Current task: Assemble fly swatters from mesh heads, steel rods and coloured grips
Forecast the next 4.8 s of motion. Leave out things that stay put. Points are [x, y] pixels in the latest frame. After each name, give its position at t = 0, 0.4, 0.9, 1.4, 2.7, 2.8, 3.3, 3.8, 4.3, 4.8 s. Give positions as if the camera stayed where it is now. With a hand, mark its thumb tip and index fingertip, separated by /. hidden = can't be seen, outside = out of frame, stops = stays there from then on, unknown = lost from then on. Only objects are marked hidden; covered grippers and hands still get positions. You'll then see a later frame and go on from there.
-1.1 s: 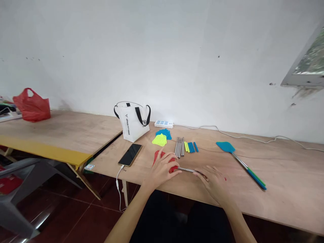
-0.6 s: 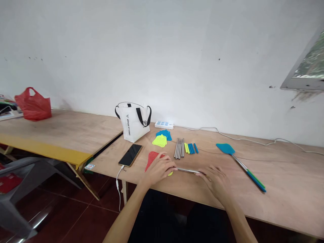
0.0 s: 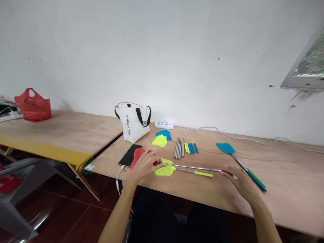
red fly swatter with steel rod: [184, 166] [184, 178] [184, 177] [183, 175] [193, 167] [195, 167] [186, 165] [183, 171] [184, 171] [186, 165]
left hand: [165, 162]/[160, 166] [187, 179]/[181, 178] [185, 180]/[178, 178] [185, 178]/[178, 176] [170, 165]/[163, 167] [171, 166]/[164, 168] [170, 162]/[165, 165] [183, 173]/[176, 174] [178, 170]/[173, 171] [166, 160]/[164, 163]
right hand: [224, 173]/[221, 174] [193, 179]/[190, 180] [193, 179]/[193, 185] [193, 177]/[195, 180] [233, 170]/[227, 172] [233, 170]/[230, 171] [218, 169]/[217, 171] [192, 173]/[190, 173] [199, 171]/[200, 175] [223, 171]/[222, 174]

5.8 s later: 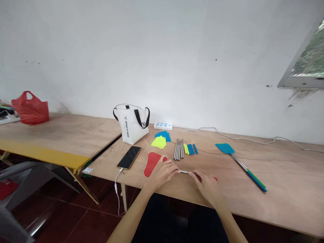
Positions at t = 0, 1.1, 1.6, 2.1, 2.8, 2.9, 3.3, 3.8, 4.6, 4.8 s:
red fly swatter with steel rod: [181, 171] [180, 167] [184, 163] stops
yellow fly swatter with steel rod: [182, 172] [182, 172] [181, 171] [182, 172] [182, 170] [182, 170] [183, 172] [192, 168] [184, 175] [185, 176]
left hand: [180, 171]/[178, 172] [175, 167]/[176, 168] [176, 168]/[176, 171] [178, 173]/[176, 174] [178, 169]/[176, 172] [177, 169]/[176, 172] [179, 169]/[176, 172] [169, 163]/[165, 168] [185, 175]/[180, 177] [185, 176]/[180, 178]
right hand: [192, 172]/[191, 176] [203, 170]/[202, 169] [199, 173]/[197, 170] [196, 175]/[194, 176] [196, 174]/[194, 174] [197, 174]/[194, 174] [198, 175]/[195, 174] [233, 172]/[225, 173] [197, 177]/[192, 176] [194, 178]/[192, 177]

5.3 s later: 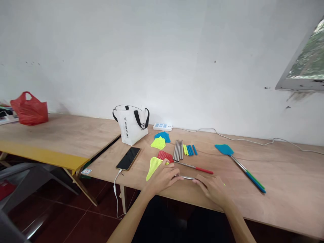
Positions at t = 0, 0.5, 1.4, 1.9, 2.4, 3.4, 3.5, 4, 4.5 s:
yellow fly swatter with steel rod: [184, 178] [199, 172] [193, 171] [186, 172] [182, 177] stops
left hand: [183, 177]/[175, 177] [176, 171]/[168, 171] [168, 168]/[165, 168] [173, 171]/[169, 170] [185, 180]/[180, 178] [184, 181]/[176, 177] [184, 181]/[176, 177] [182, 180]/[178, 178] [180, 179]/[178, 178]
right hand: [196, 180]/[198, 184] [244, 179]/[250, 178] [237, 178]/[240, 179] [212, 176]/[210, 176] [194, 181]/[195, 186] stops

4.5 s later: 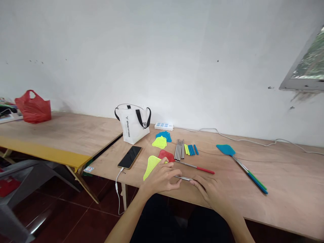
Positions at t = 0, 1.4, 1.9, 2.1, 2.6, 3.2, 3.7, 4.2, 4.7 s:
yellow fly swatter with steel rod: [183, 178] [183, 178] [183, 178] [183, 178] [183, 178] [183, 178] [195, 171] [191, 170] [185, 172]
left hand: [181, 178]/[179, 177] [182, 179]/[179, 178] [179, 178]/[179, 178] [178, 179]/[179, 178] [181, 179]/[179, 178] [181, 179]/[179, 178] [171, 169]/[164, 170] [166, 167]/[161, 168] [175, 170]/[172, 172]
right hand: [193, 182]/[194, 186] [193, 182]/[194, 185] [193, 182]/[194, 186] [193, 182]/[194, 186] [193, 182]/[193, 186] [193, 182]/[195, 186] [237, 178]/[234, 175] [233, 178]/[231, 175] [211, 176]/[207, 176]

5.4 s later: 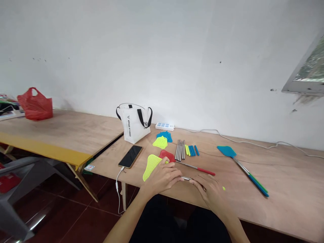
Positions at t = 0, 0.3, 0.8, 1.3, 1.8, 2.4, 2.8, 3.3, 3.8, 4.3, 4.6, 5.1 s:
yellow fly swatter with steel rod: [183, 178] [183, 178] [182, 170] [182, 170] [182, 171] [182, 169] [182, 169] [182, 170] [182, 169] [182, 172] [181, 170] [181, 168]
left hand: [185, 179]/[179, 178] [183, 180]/[179, 179] [177, 169]/[175, 162] [177, 170]/[177, 165] [176, 168]/[176, 169] [176, 166]/[177, 170] [174, 166]/[177, 170] [176, 167]/[178, 171] [177, 169]/[176, 169] [173, 172]/[175, 173] [171, 169]/[176, 170] [172, 167]/[176, 166]
right hand: [194, 181]/[190, 183] [195, 181]/[193, 181] [197, 175]/[194, 171] [197, 176]/[192, 172] [198, 174]/[198, 174] [198, 173]/[197, 173] [198, 173]/[196, 173] [195, 173]/[193, 175] [197, 171]/[195, 171] [203, 173]/[197, 170] [203, 174]/[199, 170] [201, 175]/[199, 172]

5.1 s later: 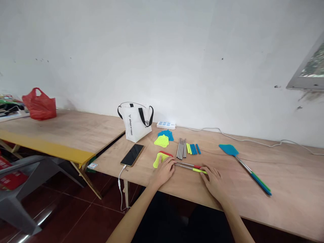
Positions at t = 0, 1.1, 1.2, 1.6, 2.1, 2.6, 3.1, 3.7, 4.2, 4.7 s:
left hand: [173, 166]/[177, 165] [175, 168]/[176, 166] [175, 167]/[176, 165] [159, 157]/[158, 153] [159, 159]/[159, 153] [159, 158]/[159, 153] [159, 159]/[160, 153] [159, 158]/[160, 154] [160, 159]/[161, 153] [165, 156]/[164, 149]
right hand: [202, 173]/[200, 170] [204, 174]/[203, 171] [204, 174]/[204, 170] [206, 175]/[209, 165] [206, 175]/[209, 166] [206, 174]/[209, 165] [206, 174]/[209, 165] [206, 174]/[207, 166] [204, 174]/[202, 168] [195, 175]/[192, 166]

